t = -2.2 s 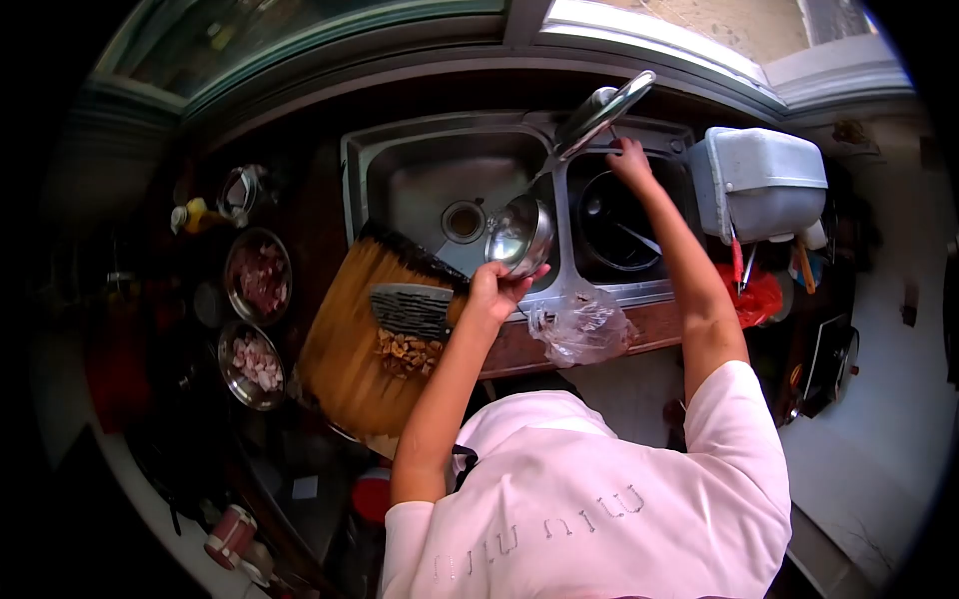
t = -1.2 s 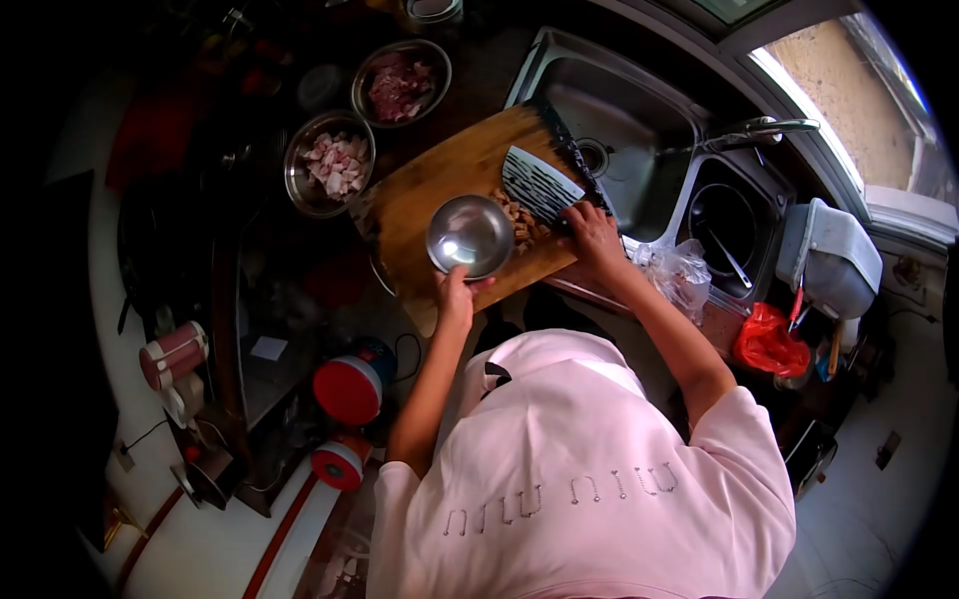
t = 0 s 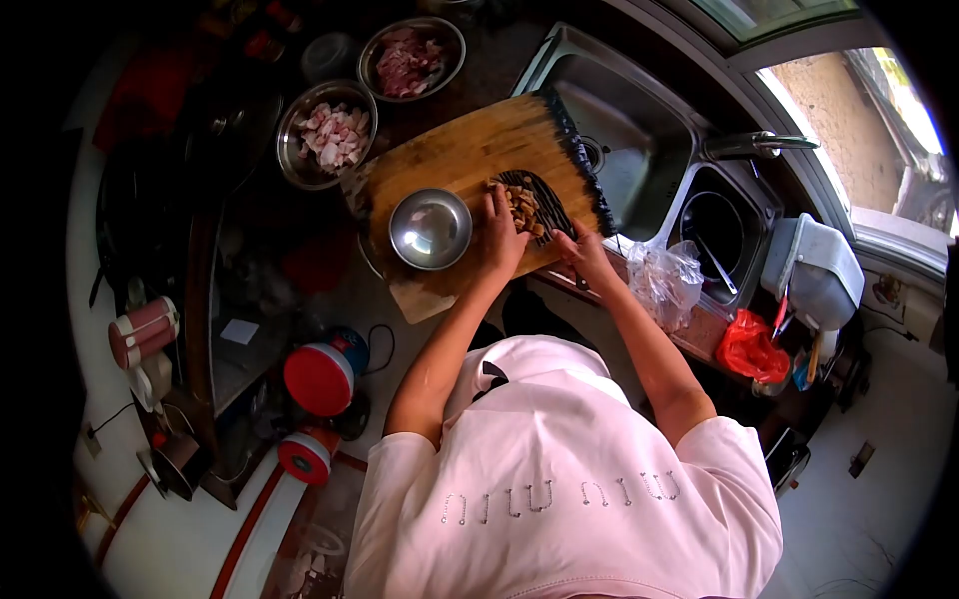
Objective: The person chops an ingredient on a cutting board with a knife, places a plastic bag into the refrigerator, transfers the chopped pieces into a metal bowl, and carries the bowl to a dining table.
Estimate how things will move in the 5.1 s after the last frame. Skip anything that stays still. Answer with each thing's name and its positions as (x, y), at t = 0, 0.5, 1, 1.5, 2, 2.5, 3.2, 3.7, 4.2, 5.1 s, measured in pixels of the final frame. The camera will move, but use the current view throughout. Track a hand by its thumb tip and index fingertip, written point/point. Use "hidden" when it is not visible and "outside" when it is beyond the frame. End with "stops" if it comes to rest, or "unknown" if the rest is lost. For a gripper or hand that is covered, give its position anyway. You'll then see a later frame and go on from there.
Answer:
small steel bowl: (430, 229) (430, 229) (430, 229) (422, 239) (429, 265) (500, 290) (526, 278) (482, 243) stops
patterned cleaver with black handle: (536, 207) (479, 210) (527, 175) stops
chopped brown food pieces: (520, 208) (458, 220) (425, 228) (426, 240) (429, 266) (498, 290) (524, 280) (481, 248) stops
clear plastic bag of food: (664, 282) (664, 282) (664, 282) (664, 282) (664, 282) (664, 282) (656, 279) (685, 302) (680, 318) (649, 332)
left hand: (529, 232)/(498, 183) (471, 245)/(426, 202) (436, 253)/(408, 236) (413, 265)/(413, 263) (415, 289)/(414, 284) (472, 302)/(476, 294) (502, 296)/(502, 292) (454, 278)/(457, 283) (660, 347)/(687, 313) (642, 342)/(643, 327)
right hand: (555, 232)/(558, 235) (499, 250)/(513, 249) (545, 227)/(541, 201) (474, 238)/(468, 219) (446, 273)/(439, 263) (618, 318)/(620, 308) (669, 298)/(678, 287) (716, 311)/(716, 302) (708, 339)/(707, 324) (684, 345)/(695, 308)

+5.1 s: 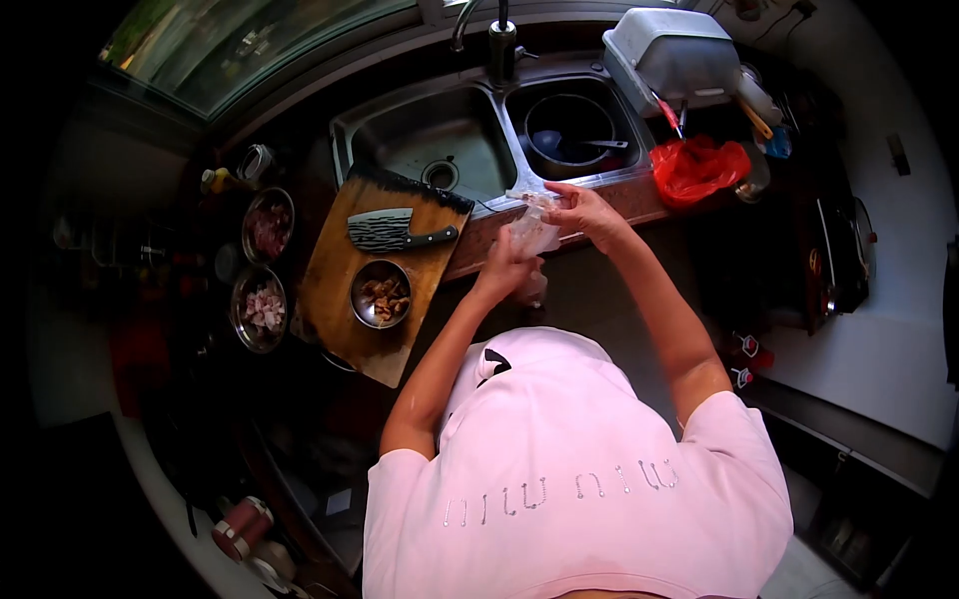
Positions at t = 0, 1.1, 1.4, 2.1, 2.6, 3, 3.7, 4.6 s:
clear plastic bag of food: (532, 240) (508, 248) (529, 265) (518, 284) (513, 294) (498, 294) (487, 308) (576, 346)
left hand: (534, 251)/(528, 241) (499, 243)/(502, 246) (518, 259)/(514, 255) (509, 272)/(508, 265) (516, 294)/(519, 286) (501, 288)/(498, 281) (482, 311)/(480, 304) (569, 379)/(575, 362)
right hand: (542, 218)/(544, 186) (527, 281)/(528, 280) (534, 261)/(540, 257) (523, 264)/(517, 258) (523, 298)/(520, 277) (511, 310)/(516, 298) (489, 309)/(498, 298) (593, 356)/(594, 357)

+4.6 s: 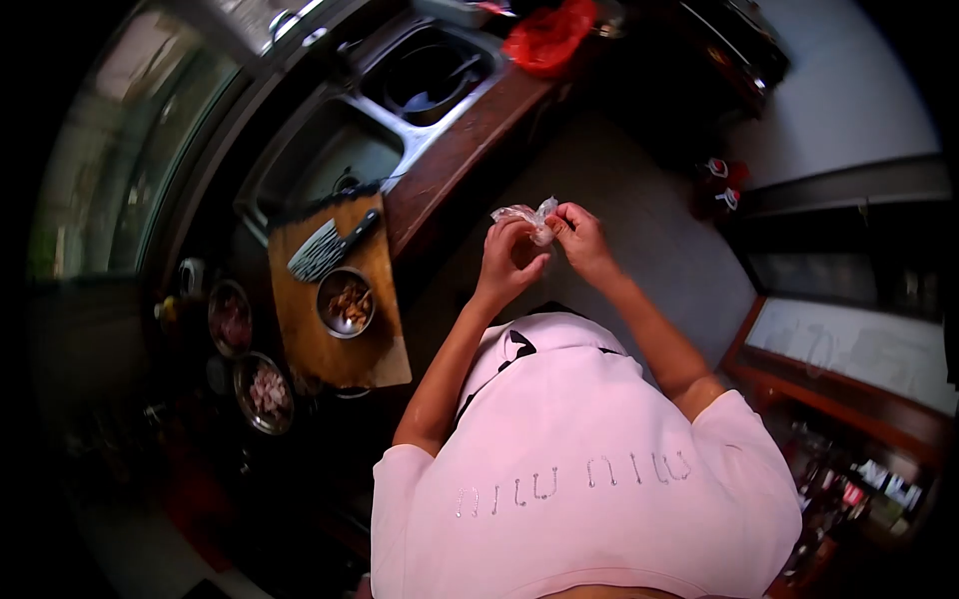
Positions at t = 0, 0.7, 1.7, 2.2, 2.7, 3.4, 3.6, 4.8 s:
clear plastic bag of food: (529, 225) (739, 311) (781, 420) (778, 466) (796, 506) (821, 490) (828, 481) (845, 456)
left hand: (539, 253)/(532, 233) (744, 319)/(735, 317) (799, 421)/(792, 424) (787, 474)/(782, 473) (799, 511)/(797, 510) (824, 491)/(824, 492) (834, 480)/(834, 480) (849, 458)/(850, 455)
right hand: (547, 219)/(551, 221) (767, 316)/(758, 312) (788, 459)/(784, 464) (795, 485)/(805, 480) (797, 515)/(795, 514) (825, 497)/(823, 498) (831, 487)/(832, 486) (878, 445)/(879, 440)

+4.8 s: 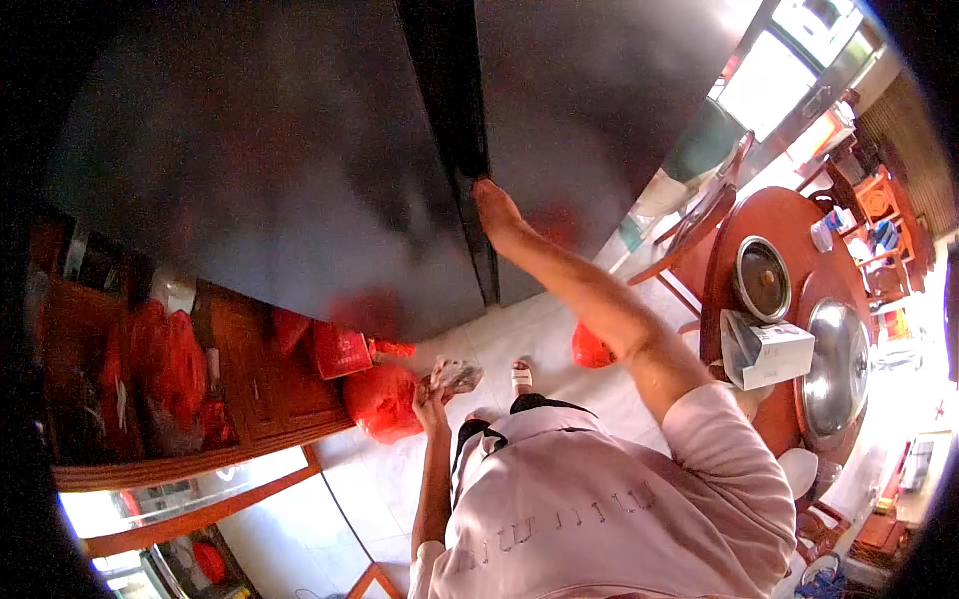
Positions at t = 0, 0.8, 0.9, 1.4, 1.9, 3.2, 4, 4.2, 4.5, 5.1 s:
clear plastic bag of food: (457, 377) (483, 390) (492, 388) (533, 358) (496, 200) (436, 66) hidden hidden hidden hidden
dark refrigerator door: (599, 120) (688, 226) (733, 225) (759, 201) (759, 201) (767, 169) (725, 208) (670, 188) (548, 174) (534, 262)
left hand: (441, 387)/(434, 377) (461, 396)/(458, 385) (474, 394)/(471, 382) (515, 357)/(516, 341) (465, 286)/(460, 273) (418, 388)/(418, 380) (424, 397)/(425, 390) (417, 392)/(416, 384) (394, 442)/(389, 434) (418, 562)/(417, 559)
right hand: (472, 198)/(463, 187) (600, 342)/(609, 325) (631, 352)/(645, 331) (592, 363)/(610, 334) (510, 200)/(516, 198) (765, 297)/(768, 291) (688, 342)/(691, 328) (603, 306)/(594, 303) (520, 230)/(501, 215) (453, 366)/(446, 347)

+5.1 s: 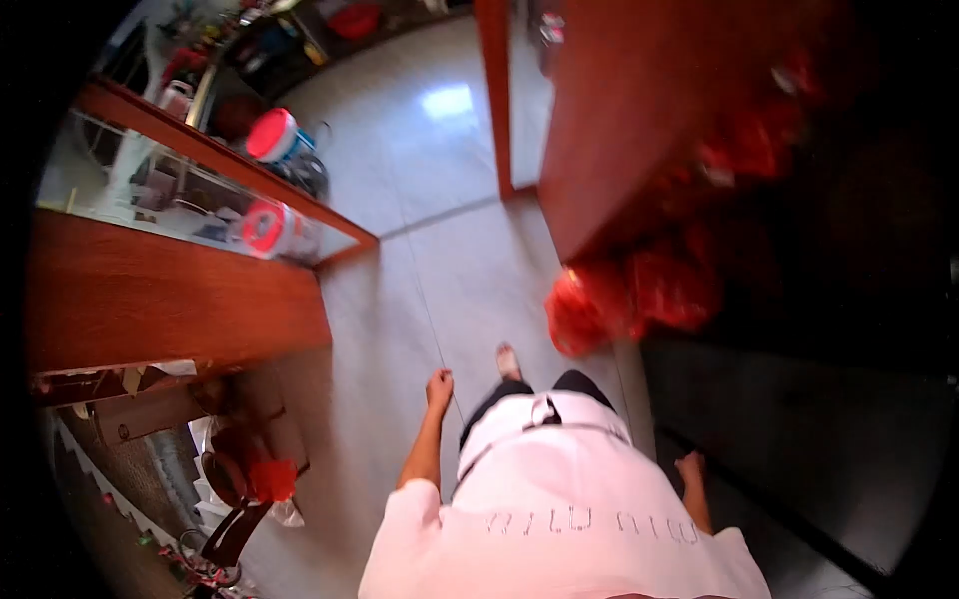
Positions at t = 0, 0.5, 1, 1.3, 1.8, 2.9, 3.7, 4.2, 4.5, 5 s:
left hand: (446, 376)/(448, 372) (396, 263)/(397, 258) (354, 205)/(356, 204) (327, 120)/(329, 121) (344, 51)/(345, 51) (295, 31)/(294, 32) (293, 23)/(293, 24) stops
right hand: (678, 462)/(693, 454) (524, 201)/(531, 198) (396, 80)/(391, 77) (476, 79)/(475, 81) (462, 37)/(465, 40) outside outside outside outside outside

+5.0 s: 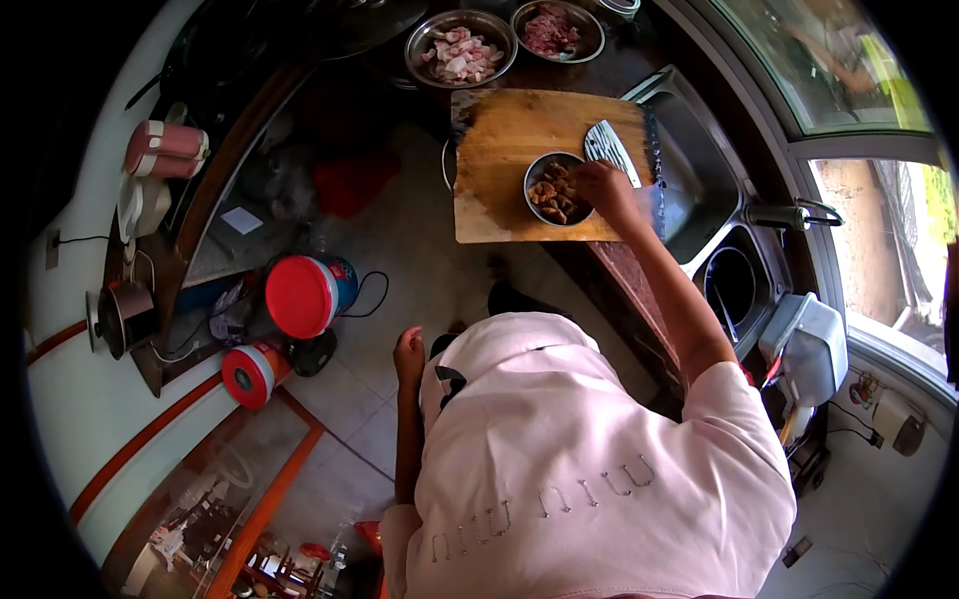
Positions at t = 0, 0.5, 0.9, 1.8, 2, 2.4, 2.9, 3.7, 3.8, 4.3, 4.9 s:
small steel bowl: (559, 189) (559, 189) (559, 189) (559, 189) (559, 189) (559, 189) (559, 189) (563, 190) (560, 190) (544, 214) (459, 264)
patterned cleaver with black handle: (610, 151) (610, 151) (610, 151) (613, 163) (640, 172) (638, 222) (625, 216) (647, 179) stops
chopped brown food pieces: (556, 193) (556, 193) (556, 193) (556, 193) (556, 193) (556, 193) (556, 193) (561, 190) (559, 191) (543, 215) (459, 264)
single brown food piece: hidden (580, 210) (570, 204) (592, 191) (614, 194) (622, 220) (621, 231) (648, 267) (652, 273) (709, 364) hidden
left hand: (418, 337)/(418, 329) (447, 291)/(447, 276) (570, 219)/(568, 189) (589, 197)/(583, 197) (612, 199)/(608, 206) (623, 216)/(625, 224) (622, 233)/(624, 242) (543, 201)/(526, 170) (538, 199)/(520, 171) (524, 222)/(519, 203) (446, 290)/(439, 269)
right hand: (578, 179)/(577, 176) (591, 217)/(576, 201) (578, 210)/(577, 200) (620, 212)/(631, 193) (649, 209)/(661, 203) (648, 259)/(659, 256) (635, 246)/(642, 247) (623, 210)/(629, 211) (623, 209)/(630, 210) (718, 337)/(699, 344) (546, 271)/(514, 259)

